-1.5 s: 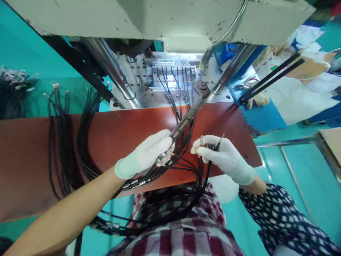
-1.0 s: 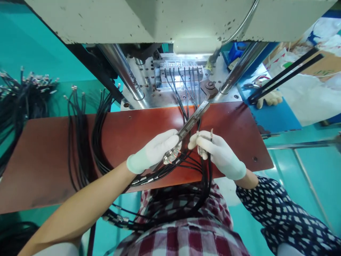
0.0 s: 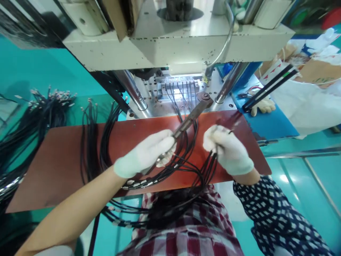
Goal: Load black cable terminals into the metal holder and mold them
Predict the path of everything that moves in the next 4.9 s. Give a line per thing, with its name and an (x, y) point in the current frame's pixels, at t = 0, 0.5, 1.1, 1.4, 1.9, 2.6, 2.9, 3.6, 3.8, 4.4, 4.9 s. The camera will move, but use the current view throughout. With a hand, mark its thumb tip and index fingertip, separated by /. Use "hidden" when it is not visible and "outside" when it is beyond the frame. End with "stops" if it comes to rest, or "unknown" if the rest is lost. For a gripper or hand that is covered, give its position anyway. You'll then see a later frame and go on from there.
metal holder bar: (177, 134) (177, 135) (172, 134) (172, 133) (173, 135) (176, 136) (175, 137) (175, 138) (174, 139) (168, 138) (172, 140)
left hand: (173, 140)/(171, 149) (174, 138)/(180, 146) (171, 137)/(170, 147) (169, 136)/(170, 145) (170, 138)/(172, 146) (171, 142)/(171, 151) (172, 143)/(170, 152) (173, 144)/(169, 152) (170, 143)/(169, 152) (162, 143)/(169, 145) (169, 144)/(166, 153)
right hand: (207, 130)/(208, 142) (177, 146)/(187, 151) (188, 134)/(183, 139) (195, 121)/(187, 130) (180, 139)/(187, 146) (193, 143)/(195, 139) (186, 139)/(189, 147) (204, 134)/(195, 139) (228, 143)/(208, 146) (224, 135)/(214, 134) (187, 136)/(190, 147)

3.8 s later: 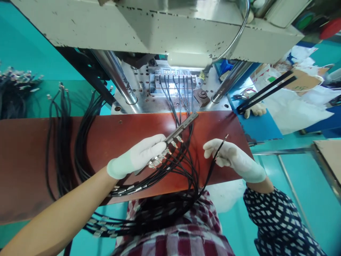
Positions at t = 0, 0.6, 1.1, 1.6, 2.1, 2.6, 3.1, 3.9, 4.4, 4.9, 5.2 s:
metal holder bar: (169, 140) (163, 140) (167, 141) (168, 140) (152, 134) (167, 146) (167, 144) stops
bunch of black cables with bare terminals: (192, 198) (195, 209) (192, 200) (190, 201) (184, 225) (193, 206) (191, 199) (191, 201) (190, 201) (188, 200) (187, 200)
left hand: (165, 145)/(163, 155) (156, 147)/(164, 148) (164, 148)/(159, 156) (165, 147)/(160, 155) (141, 140)/(143, 154) (166, 152)/(160, 160) (166, 150)/(160, 157) stops
right hand: (228, 149)/(205, 148) (224, 139)/(212, 137) (184, 138)/(186, 150) (213, 126)/(196, 128) (210, 143)/(207, 149) (204, 131)/(201, 138) (189, 136)/(189, 144) (192, 135)/(191, 139) (188, 141)/(189, 137) (184, 145)/(185, 145) (185, 142)/(186, 147)

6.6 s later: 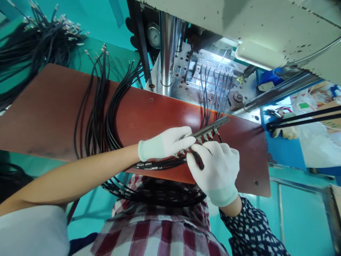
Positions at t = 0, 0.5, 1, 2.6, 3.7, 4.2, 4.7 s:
metal holder bar: (194, 137) (195, 136) (194, 137) (241, 154) (207, 136) stops
bunch of black cables with bare terminals: (192, 199) (191, 199) (190, 201) (206, 193) (202, 176) stops
bunch of black cables with molded ends: (163, 164) (163, 164) (163, 164) (163, 164) (198, 152) (198, 151) (201, 162)
left hand: (198, 138)/(185, 145) (197, 138)/(184, 145) (197, 139)/(183, 145) (225, 89)/(225, 100) (221, 92)/(225, 94) (221, 92)/(224, 94) (238, 130)/(238, 140)
right hand: (192, 152)/(194, 149) (193, 148)/(194, 158) (188, 151)/(189, 159) (267, 171)/(257, 163) unknown

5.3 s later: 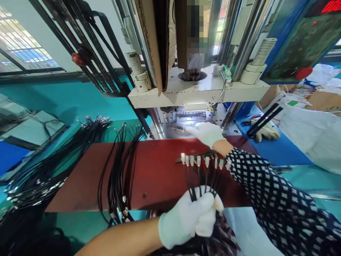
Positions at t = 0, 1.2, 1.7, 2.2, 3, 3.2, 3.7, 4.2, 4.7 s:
bunch of black cables with molded ends: (202, 213) (196, 192) (196, 195) (193, 195) (194, 197) (194, 197) (187, 191) (187, 190) (191, 189)
metal holder bar: (192, 129) (192, 143) stops
left hand: (210, 193)/(216, 206) (199, 180)/(207, 189) (201, 182)/(208, 192) (200, 183)/(207, 192) (199, 187)/(208, 198) (200, 188)/(208, 199) (196, 181)/(204, 189) (194, 180)/(202, 185) (197, 178)/(203, 184)
right hand: (185, 134)/(196, 136) (182, 141)/(177, 145) (179, 155)/(178, 155) (178, 150)/(173, 153) (174, 155)/(182, 157) (173, 154)/(185, 156) (193, 129)/(189, 140) (208, 139)/(199, 154) (207, 147)/(202, 152)

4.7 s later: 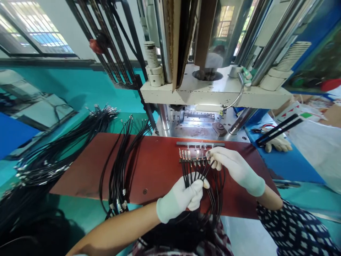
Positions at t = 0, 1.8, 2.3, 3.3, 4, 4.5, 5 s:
bunch of black cables with molded ends: (193, 191) (61, 137) hidden hidden hidden hidden hidden
metal holder bar: (200, 144) (200, 144) (197, 143) (193, 142) (198, 143) (199, 145) (202, 148)
translucent plastic runner: (200, 147) (200, 147) (197, 146) (195, 139) (212, 119) (307, 221) hidden
left hand: (201, 181)/(207, 188) (99, 104)/(93, 110) (183, 145)/(185, 143) (184, 143)/(186, 142) (182, 143)/(185, 141) (183, 145)/(184, 144) (184, 145)/(186, 142)
right hand: (215, 150)/(208, 156) (207, 158)/(205, 152) (199, 138)/(201, 143) (196, 138)/(198, 140) (213, 123)/(211, 128) (306, 219)/(309, 217) outside/(337, 233)

